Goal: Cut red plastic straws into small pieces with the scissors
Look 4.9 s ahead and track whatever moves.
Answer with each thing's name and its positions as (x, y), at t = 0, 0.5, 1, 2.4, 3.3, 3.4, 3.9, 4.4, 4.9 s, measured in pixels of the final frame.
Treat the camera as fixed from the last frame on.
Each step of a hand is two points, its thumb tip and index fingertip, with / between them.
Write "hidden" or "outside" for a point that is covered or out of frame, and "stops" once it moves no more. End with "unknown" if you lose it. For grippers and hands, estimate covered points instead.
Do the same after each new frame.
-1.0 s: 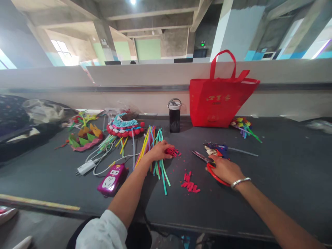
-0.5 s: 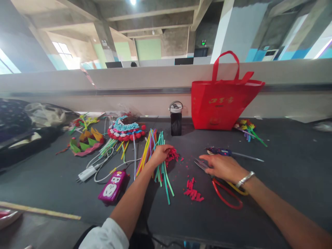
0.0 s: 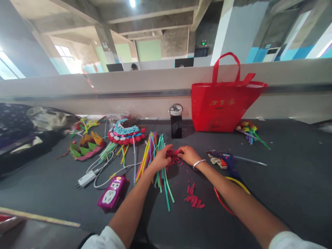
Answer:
left hand: (169, 160)/(174, 147) (172, 164)/(175, 158) (175, 153)/(177, 151) (171, 148)/(174, 145) (167, 168)/(170, 165) (167, 168)/(172, 164) (168, 160)/(170, 161) (173, 159)/(175, 158) (167, 151)/(169, 152)
right hand: (179, 155)/(177, 156) (176, 160)/(176, 157) (175, 152)/(172, 154) (178, 156)/(176, 156) (183, 158)/(179, 156) (181, 162)/(177, 159) (177, 158)/(175, 159) (182, 162)/(179, 162) (179, 151)/(176, 150)

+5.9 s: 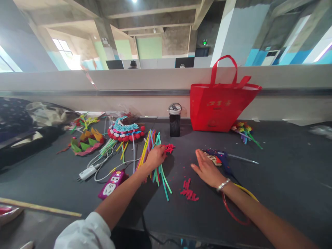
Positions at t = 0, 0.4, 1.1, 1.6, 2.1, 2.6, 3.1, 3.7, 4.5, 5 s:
scissors with red and yellow handles: (226, 191) (225, 182) (225, 182) (225, 182) (225, 182) (225, 182) (225, 182) (225, 182) (226, 182) (226, 185)
left hand: (165, 153)/(167, 153) (170, 164)/(175, 160) (163, 168)/(168, 165) (179, 182)/(183, 169) (171, 189)/(174, 175) (155, 183)/(162, 166) (153, 180)/(157, 165) (155, 182)/(166, 173) (196, 208)/(198, 207) (193, 206)/(194, 205)
right hand: (192, 166)/(194, 153) (187, 148)/(182, 152) (172, 161)/(170, 167) (188, 151)/(185, 155) (191, 169)/(186, 169) (165, 159)/(165, 164) (157, 180)/(161, 187) (177, 169)/(175, 174) (230, 200)/(231, 186) (241, 203)/(234, 189)

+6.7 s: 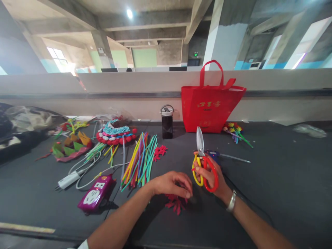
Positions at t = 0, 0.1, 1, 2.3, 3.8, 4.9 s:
scissors with red and yellow handles: (202, 156) (201, 156) (196, 164) (183, 166) (183, 166) (190, 165)
short red straw piece: (193, 169) (192, 169) (183, 167) (169, 155) (171, 156) (181, 168)
left hand: (191, 199)/(193, 196) (192, 191)/(194, 190) (184, 170)/(183, 169) (174, 158)/(173, 159) (174, 157)/(172, 159) (179, 171)/(181, 174)
right hand: (198, 167)/(196, 155) (196, 168)/(195, 155) (191, 171)/(192, 158) (178, 174)/(181, 159) (178, 174)/(181, 162) (185, 168)/(185, 159)

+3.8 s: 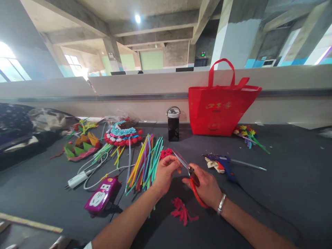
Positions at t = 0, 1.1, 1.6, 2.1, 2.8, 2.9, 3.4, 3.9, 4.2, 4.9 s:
scissors with red and yellow handles: (190, 172) (198, 171) (200, 167) (199, 169) (191, 171) (191, 171) (192, 172) (197, 166) (199, 163) (200, 165)
short red straw piece: (177, 160) (189, 173) (191, 174) (190, 171) (180, 159) (181, 159) (181, 163) (167, 155) hidden hidden
left hand: (181, 162)/(179, 163) (186, 176)/(189, 179) (188, 169)/(189, 171) (190, 174)/(190, 174) (182, 163)/(180, 165) (182, 163)/(180, 164) (182, 163)/(181, 163) (168, 156)/(167, 152) (176, 163)/(178, 162) (193, 205)/(194, 208)
right hand: (185, 179)/(188, 166) (193, 173)/(193, 163) (194, 171)/(194, 162) (193, 172)/(194, 163) (191, 176)/(189, 165) (191, 176)/(189, 165) (192, 176)/(189, 166) (194, 169)/(195, 162) (195, 167)/(196, 160) (195, 168)/(197, 160)

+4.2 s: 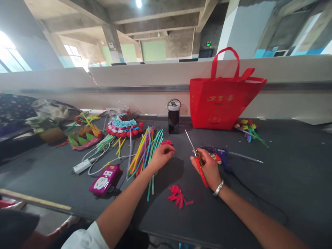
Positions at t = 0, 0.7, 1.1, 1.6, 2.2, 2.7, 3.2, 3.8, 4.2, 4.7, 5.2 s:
scissors with red and yellow handles: (196, 154) (197, 156) (197, 156) (193, 158) (198, 157) (200, 155) (195, 158) (190, 161) (188, 161) (189, 161) (193, 160)
short red straw piece: hidden hidden (185, 167) (186, 163) (189, 164) (189, 162) (188, 164) (175, 148) stops
left hand: (174, 154)/(176, 153) (188, 192)/(189, 194) (189, 169)/(187, 168) (187, 164)/(183, 157) (188, 168)/(187, 159) (187, 164)/(186, 166) (188, 168)/(188, 168) (177, 151)/(176, 150) (180, 154)/(178, 154) stops
right hand: (193, 158)/(194, 152) (193, 159)/(195, 152) (193, 160)/(194, 152) (189, 164)/(190, 154) (193, 159)/(194, 151) (192, 159)/(195, 150) (190, 163)/(191, 154) (188, 166)/(188, 156) (189, 166)/(187, 157) (189, 165)/(187, 158) (189, 162)/(190, 155)

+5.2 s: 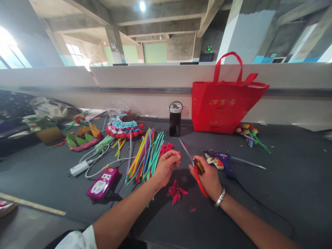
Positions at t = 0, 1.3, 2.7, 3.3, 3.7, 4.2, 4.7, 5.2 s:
scissors with red and yellow handles: (195, 164) (199, 160) (190, 166) (198, 161) (201, 166) (201, 163) (193, 165) (190, 166)
short red straw piece: (178, 154) (189, 168) (181, 158) (183, 157) (190, 167) (191, 169) (182, 155) (182, 153)
left hand: (181, 157)/(180, 157) (188, 170)/(190, 170) (184, 158)/(183, 159) (185, 160)/(183, 162) (190, 172)/(188, 172) (191, 168)/(191, 169) (183, 158)/(182, 158) (182, 158)/(181, 158)

